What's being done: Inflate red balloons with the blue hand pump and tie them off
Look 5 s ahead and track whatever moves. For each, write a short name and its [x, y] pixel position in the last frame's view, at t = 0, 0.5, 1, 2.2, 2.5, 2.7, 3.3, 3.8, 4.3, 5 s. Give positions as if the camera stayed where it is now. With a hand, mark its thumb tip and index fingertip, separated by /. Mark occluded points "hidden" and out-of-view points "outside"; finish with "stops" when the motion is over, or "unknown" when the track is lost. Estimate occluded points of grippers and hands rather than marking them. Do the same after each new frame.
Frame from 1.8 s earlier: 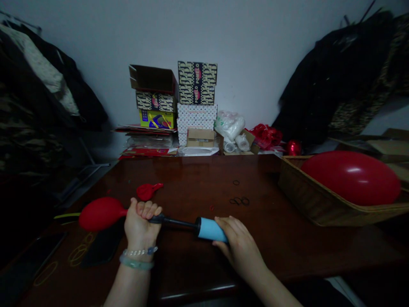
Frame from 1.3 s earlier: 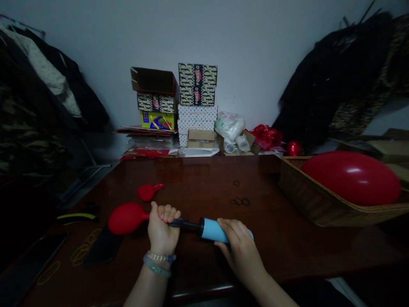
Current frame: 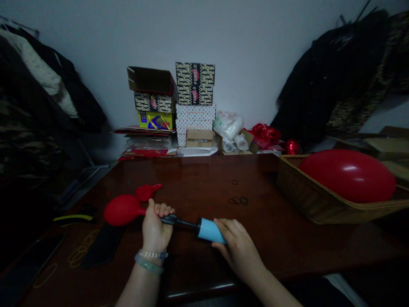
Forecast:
blue hand pump: [208, 229] [206, 231] [208, 227] [200, 237] [204, 232] [208, 228] [203, 236] [202, 235] [204, 236] [202, 230]
red balloon: [123, 210] [142, 208] [153, 219] [151, 216] [134, 213] [121, 215] [141, 209] [123, 211] [137, 209] [115, 210]
left hand: [153, 198]/[155, 214] [168, 200]/[173, 213] [167, 200]/[174, 207] [162, 200]/[165, 217] [152, 200]/[156, 216] [144, 200]/[149, 216] [165, 202]/[170, 218] [148, 198]/[152, 214] [161, 200]/[165, 215] [144, 196]/[147, 212]
right hand: [217, 242]/[213, 221] [214, 243]/[212, 221] [217, 239]/[215, 218] [207, 254]/[206, 229] [214, 246]/[212, 222] [220, 242]/[217, 218] [214, 252]/[213, 229] [215, 252]/[211, 227] [214, 253]/[212, 229] [212, 245]/[211, 222]

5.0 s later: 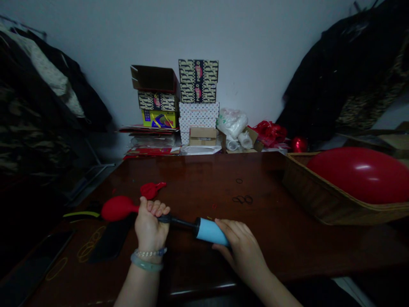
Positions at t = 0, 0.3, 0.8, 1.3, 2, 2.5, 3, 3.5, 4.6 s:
blue hand pump: [206, 230] [211, 233] [211, 229] [207, 221] [214, 223] [208, 216] [203, 218] [208, 222] [207, 223]
red balloon: [118, 208] [130, 206] [143, 208] [121, 214] [143, 213] [143, 213] [123, 202] [144, 198] [139, 193]
left hand: [147, 194]/[149, 210] [157, 194]/[161, 210] [169, 198]/[176, 215] [145, 194]/[151, 211] [167, 193]/[173, 208] [164, 192]/[171, 207] [144, 186]/[146, 203] [169, 188]/[173, 205] [168, 188]/[173, 206]
right hand: [216, 245]/[214, 222] [221, 247]/[219, 226] [219, 242]/[218, 221] [218, 234]/[216, 212] [221, 236]/[218, 212] [214, 226]/[213, 208] [217, 230]/[214, 210] [217, 235]/[215, 214] [217, 237]/[215, 215]

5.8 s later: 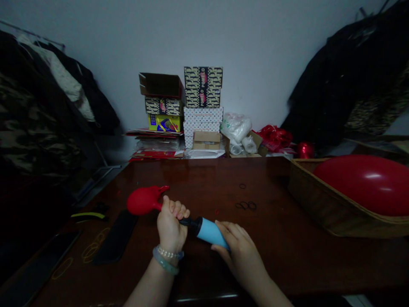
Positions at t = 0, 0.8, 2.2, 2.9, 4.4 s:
red balloon: [142, 201] [135, 202] [151, 207] [129, 205] [134, 209]
left hand: [170, 196]/[171, 212] [162, 192]/[163, 208] [176, 196]/[177, 213] [156, 193]/[156, 210] [163, 197]/[164, 212]
right hand: [217, 245]/[215, 223] [223, 245]/[220, 222] [222, 246]/[220, 223] [225, 243]/[222, 220] [224, 237]/[222, 221]

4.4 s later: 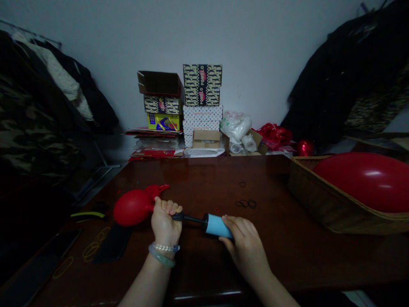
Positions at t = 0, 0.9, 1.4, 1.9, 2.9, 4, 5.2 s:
red balloon: [132, 207] [125, 202] [140, 206] [124, 206] [116, 215] [121, 214] [120, 213]
left hand: [162, 195]/[163, 210] [151, 190]/[155, 205] [170, 193]/[173, 211] [153, 192]/[158, 209] [145, 195]/[148, 213] [149, 195]/[152, 210] [149, 195]/[151, 211]

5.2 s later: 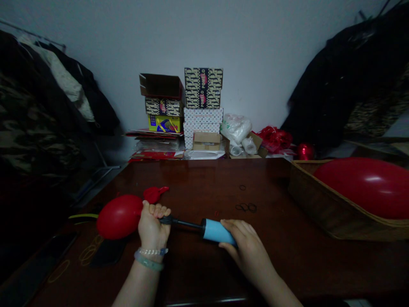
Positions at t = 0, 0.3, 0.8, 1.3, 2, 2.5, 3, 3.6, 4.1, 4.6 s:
blue hand pump: [210, 230] [211, 233] [206, 235] [211, 230] [206, 237] [210, 234] [205, 238] [207, 234] [205, 238] [203, 235]
red balloon: [120, 217] [128, 218] [134, 216] [126, 214] [137, 214] [119, 213] [140, 211] [115, 214] [138, 209] [121, 208]
left hand: [149, 199]/[151, 215] [157, 201]/[159, 217] [167, 202]/[170, 220] [155, 199]/[157, 213] [168, 202]/[172, 219] [151, 198]/[153, 213] [169, 202]/[171, 219] [148, 197]/[150, 213] [167, 200]/[168, 219] [153, 196]/[156, 215]
right hand: [224, 243]/[222, 223] [223, 245]/[220, 227] [217, 248]/[215, 230] [225, 244]/[222, 223] [217, 252]/[214, 232] [224, 248]/[221, 227] [217, 253]/[214, 233] [221, 247]/[219, 226] [217, 253]/[215, 233] [216, 249]/[215, 227]

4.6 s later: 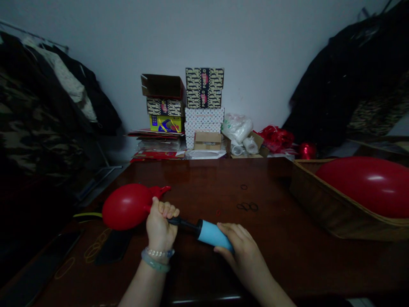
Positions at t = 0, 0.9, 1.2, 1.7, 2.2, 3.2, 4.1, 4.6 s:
red balloon: [127, 206] [145, 211] [133, 207] [131, 211] [144, 211] [144, 210] [115, 209] [139, 207]
left hand: [157, 195]/[160, 213] [174, 199]/[177, 217] [165, 196]/[168, 214] [160, 198]/[162, 212] [174, 200]/[177, 218] [171, 199]/[174, 216] [151, 195]/[151, 213] [173, 199]/[175, 219]

